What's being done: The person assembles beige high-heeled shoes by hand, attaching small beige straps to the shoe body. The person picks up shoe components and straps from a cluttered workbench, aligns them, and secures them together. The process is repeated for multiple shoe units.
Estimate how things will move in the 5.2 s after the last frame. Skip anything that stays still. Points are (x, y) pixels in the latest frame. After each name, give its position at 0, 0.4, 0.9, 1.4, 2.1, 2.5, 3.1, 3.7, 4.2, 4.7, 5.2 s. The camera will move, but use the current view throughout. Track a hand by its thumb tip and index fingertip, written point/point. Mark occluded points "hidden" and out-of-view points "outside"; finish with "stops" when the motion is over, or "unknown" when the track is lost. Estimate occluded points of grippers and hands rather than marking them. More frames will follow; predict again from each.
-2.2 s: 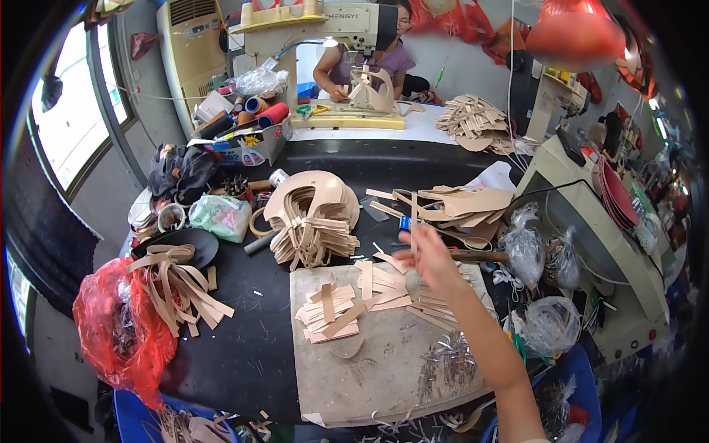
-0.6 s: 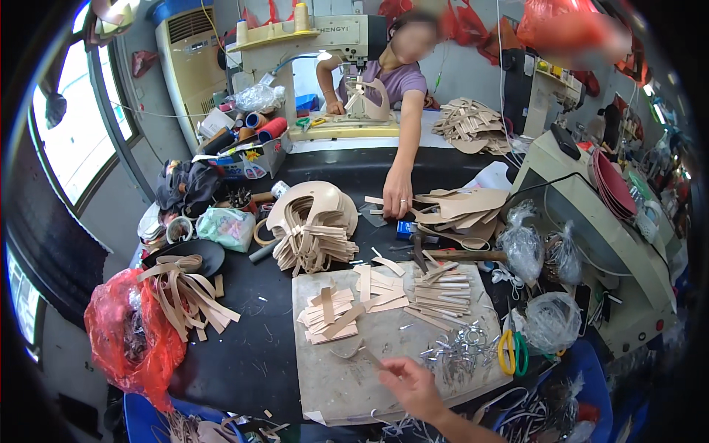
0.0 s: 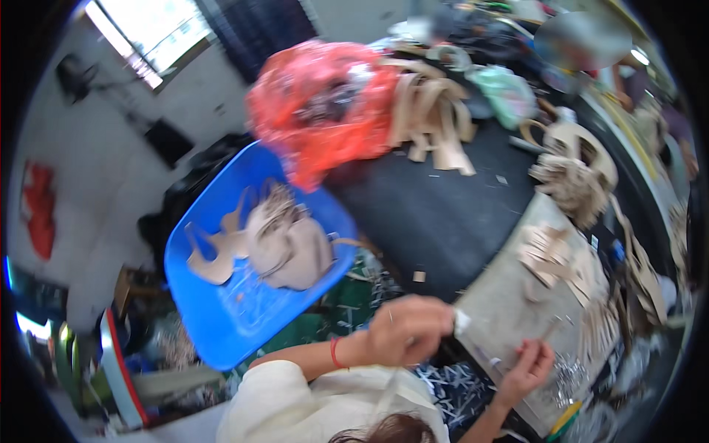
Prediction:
narrow beige strap: (548, 332) (554, 333) (553, 335) (542, 326) (537, 321) (525, 328) (543, 319) hidden hidden (540, 317) (534, 331)
stack of beige shoe uppers: (288, 241) (290, 248) (294, 246) (292, 248) (291, 242) (275, 251) (356, 187) (435, 193) stops
beige slingback shoe upper: (236, 230) (236, 230) (236, 230) (236, 230) (236, 230) (236, 230) (236, 230) (239, 234) (254, 220) (236, 265) (408, 200)
beige slingback shoe upper: (211, 260) (211, 260) (211, 260) (211, 260) (211, 260) (211, 260) (211, 260) (211, 260) (211, 260) (221, 267) (432, 231)
left hand: (429, 325)/(435, 322) (292, 256)/(279, 251) (273, 249)/(257, 250) (263, 254)/(267, 255) (268, 251)/(277, 249) (259, 258)/(262, 253) (292, 205)/(304, 185) (259, 234)/(253, 232) (254, 259)/(252, 240) (237, 290)/(235, 279) (334, 212)/(331, 181)
right hand: (533, 344)/(536, 340) (549, 340)/(547, 336) (542, 347)/(543, 344) (530, 340)/(532, 338) (524, 337)/(527, 337) (533, 340)/(534, 336) (533, 334)/(532, 332) (542, 337)/(544, 333) (550, 332)/(553, 329) (539, 332)/(540, 329) (531, 346)/(534, 336)

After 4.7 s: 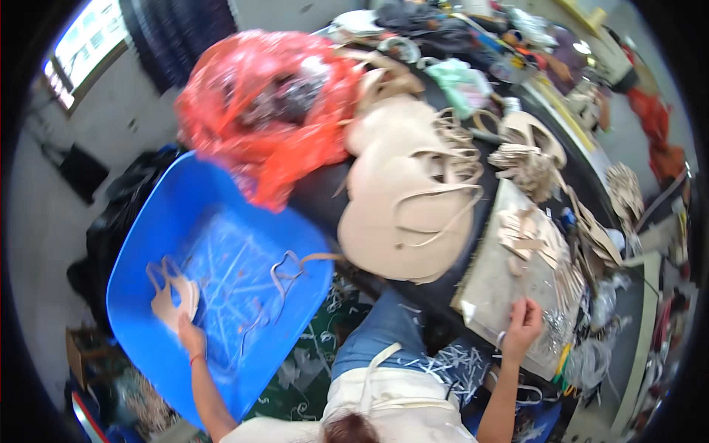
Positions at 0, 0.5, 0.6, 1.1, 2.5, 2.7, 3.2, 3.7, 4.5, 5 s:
narrow beige strap: (522, 290) (520, 303) (519, 305) hidden (503, 314) (501, 319) (495, 329) (498, 340) (493, 334) (490, 305)
stack of beige shoe uppers: (408, 194) (408, 194) (404, 188) (435, 189) stops
beige slingback shoe upper: (181, 296) (416, 204) (426, 200) (451, 195) stops
beige slingback shoe upper: (168, 303) (487, 239) (499, 236) hidden hidden hidden hidden hidden hidden hidden
beige shoe upper with metal stud: hidden hidden hidden hidden (511, 310) (506, 305) (503, 313) (500, 317) (501, 313) (489, 293)
left hand: (188, 323)/(182, 311) (330, 225)/(317, 188) (367, 209)/(351, 175) (434, 210)/(433, 174) (494, 331)/(496, 308) (494, 333)/(498, 313) (483, 327)/(474, 307) (475, 343)/(474, 335) (484, 340)/(481, 334) (471, 305)/(469, 299)
right hand: (522, 303)/(521, 300) (521, 316)/(520, 307) (520, 325)/(519, 317) (485, 365)/(485, 359) (507, 322)/(506, 317) (505, 325)/(503, 322) (494, 341)/(499, 336) (495, 342)/(506, 333) (495, 343)/(505, 333) (510, 293)/(514, 280)

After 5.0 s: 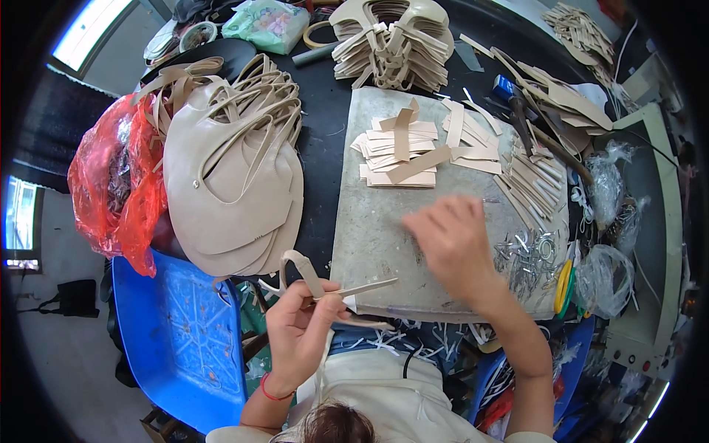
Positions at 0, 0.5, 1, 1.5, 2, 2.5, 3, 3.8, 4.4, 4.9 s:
narrow beige strap: (360, 289) (386, 291) (406, 272) (410, 275) (395, 315) (265, 237) (283, 231) (286, 225) stops
beige shoe upper with metal stud: (305, 299) (325, 295) (334, 285) (333, 290) (340, 302) (183, 188) (225, 180) (219, 195) stops
curved wide beige strip: (410, 224) (409, 271) (409, 274) (413, 279) (398, 320) (266, 242) (286, 236) stops
narrow beige strap: hidden hidden hidden hidden hidden hidden hidden (418, 270) (398, 289) (390, 273)
left hand: (332, 297)/(333, 285) (363, 296)/(367, 283) (397, 269)/(391, 260) (398, 268)/(391, 256) (385, 328)/(386, 295) (251, 243)/(250, 216) (271, 224)/(271, 196) (437, 286)/(441, 278) (402, 294)/(403, 290) (387, 275)/(398, 267)
right hand: (419, 241)/(412, 224) (437, 269)/(435, 250) (431, 276)/(433, 268) (460, 270)/(469, 263) (405, 327)/(408, 319) (518, 244)/(520, 236) (531, 191)/(536, 188) (456, 288)/(460, 278) (444, 304)/(447, 296) (492, 216)/(492, 208)

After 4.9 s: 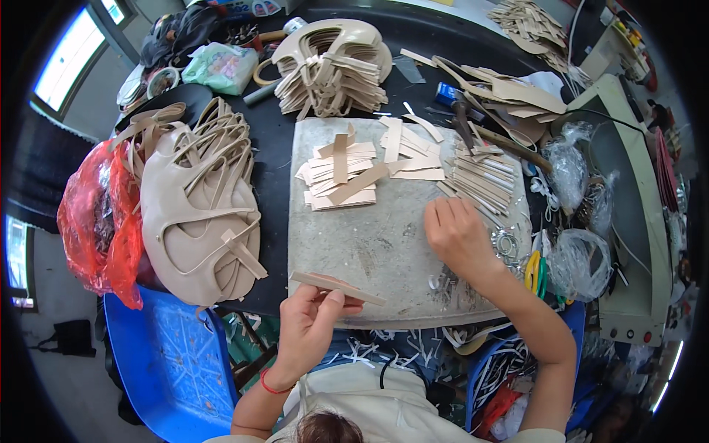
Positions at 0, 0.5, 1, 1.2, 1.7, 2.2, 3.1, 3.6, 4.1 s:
narrow beige strap: (245, 255) (245, 255) (245, 255) (245, 255) (247, 253) hidden hidden (242, 308) hidden
beige shoe upper with metal stud: (188, 233) (188, 233) (188, 233) (188, 233) (176, 241) (173, 214) (205, 224) (213, 231) (217, 230)
curved wide beige strip: (248, 259) (248, 259) (248, 259) (248, 259) (250, 259) hidden hidden (243, 311) hidden
narrow beige strap: (338, 289) (333, 278) (330, 281) (342, 281) (344, 276) (289, 283) (257, 308) (264, 315) (279, 310)
left hand: (334, 291)/(345, 283) (334, 281)/(346, 273) (336, 285)/(349, 278) (337, 285)/(347, 275) (201, 226)/(203, 211) (244, 310)/(234, 262) (262, 318)/(255, 296) (257, 318)/(261, 303) (260, 319)/(265, 305)
right hand: (440, 222)/(438, 215) (380, 298)/(376, 283) (375, 295)/(389, 277) (366, 307)/(369, 269) (367, 283)/(361, 272) (311, 291)/(299, 281) (272, 305)/(268, 298) (274, 316)/(271, 309) (279, 312)/(284, 298)

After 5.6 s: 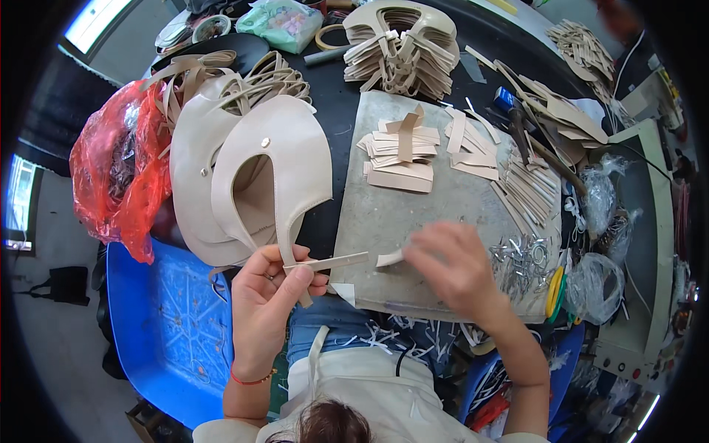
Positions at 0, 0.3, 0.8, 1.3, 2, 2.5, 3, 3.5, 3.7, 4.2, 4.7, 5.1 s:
beige shoe upper with metal stud: (271, 166) (360, 198) (370, 198) (373, 202) outside (398, 18) (398, 7) outside outside hidden hidden hidden
narrow beige strap: (330, 262) (394, 292) (412, 290) (406, 298) hidden hidden hidden hidden hidden hidden hidden hidden
wide beige strip: (393, 258) (407, 287) (413, 293) (408, 302) hidden hidden hidden hidden hidden hidden hidden hidden
stack of beige uppers with straps attached: (401, 49) (401, 49) (401, 49) (401, 49) (401, 49) (400, 41) (405, 31) outside (526, 4) (521, 33) (545, 40) (545, 40)
left hand: (304, 265)/(305, 250) (378, 300)/(373, 282) (396, 292)/(390, 275) (384, 300)/(379, 278) (425, 22)/(413, 10) (413, 50)/(397, 35) (420, 38)/(400, 22) (341, 35)/outside (320, 57)/(326, 13) (318, 91)/(331, 49) (361, 254)/(369, 224) (421, 292)/(428, 270)
right hand: (423, 254)/(418, 241) (451, 285)/(450, 267) (434, 295)/(438, 293) (410, 314)/(417, 292) (488, 57)/(477, 72) (457, 18)/(424, 32) (436, 24)/(427, 31) (557, 11)/(542, 8) (565, 21)/(554, 17) (556, 40)/(549, 51) (536, 174)/(536, 166) (521, 191)/(520, 172)

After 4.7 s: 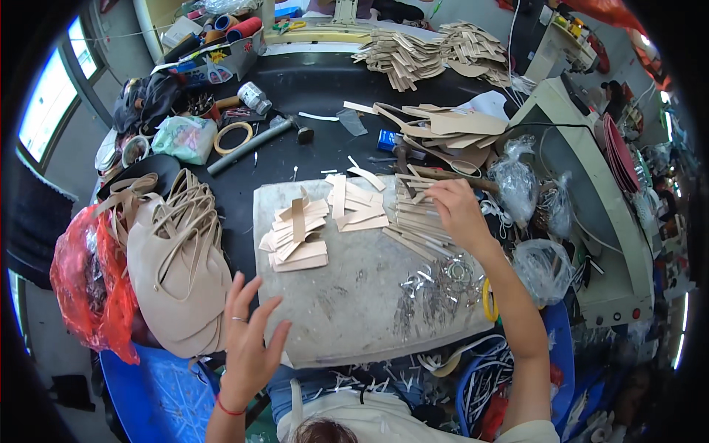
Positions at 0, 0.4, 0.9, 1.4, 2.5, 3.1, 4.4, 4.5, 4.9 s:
beige slingback shoe upper: (174, 280) (174, 280) (174, 280) (174, 280) (174, 280) (174, 280) (174, 280) (176, 281) (161, 266)
narrow beige strap: hidden (410, 192) (332, 313) (312, 320) (297, 320) (323, 325) (338, 314) (343, 312) (326, 309)
left hand: (282, 325)/(277, 301) (339, 343)/(338, 325) (320, 317)/(327, 308) (322, 326)/(328, 320) (293, 321)/(298, 316) (319, 325)/(325, 320) (219, 284)/(211, 275) (206, 278)/(193, 264) (180, 268)/(172, 252)
right hand: (432, 199)/(429, 192) (417, 223)/(408, 207) (350, 319)/(347, 307) (337, 330)/(332, 316) (410, 351)/(404, 340) (375, 338)/(374, 318) (343, 318)/(335, 307) (347, 316)/(342, 306) (335, 318)/(328, 307)

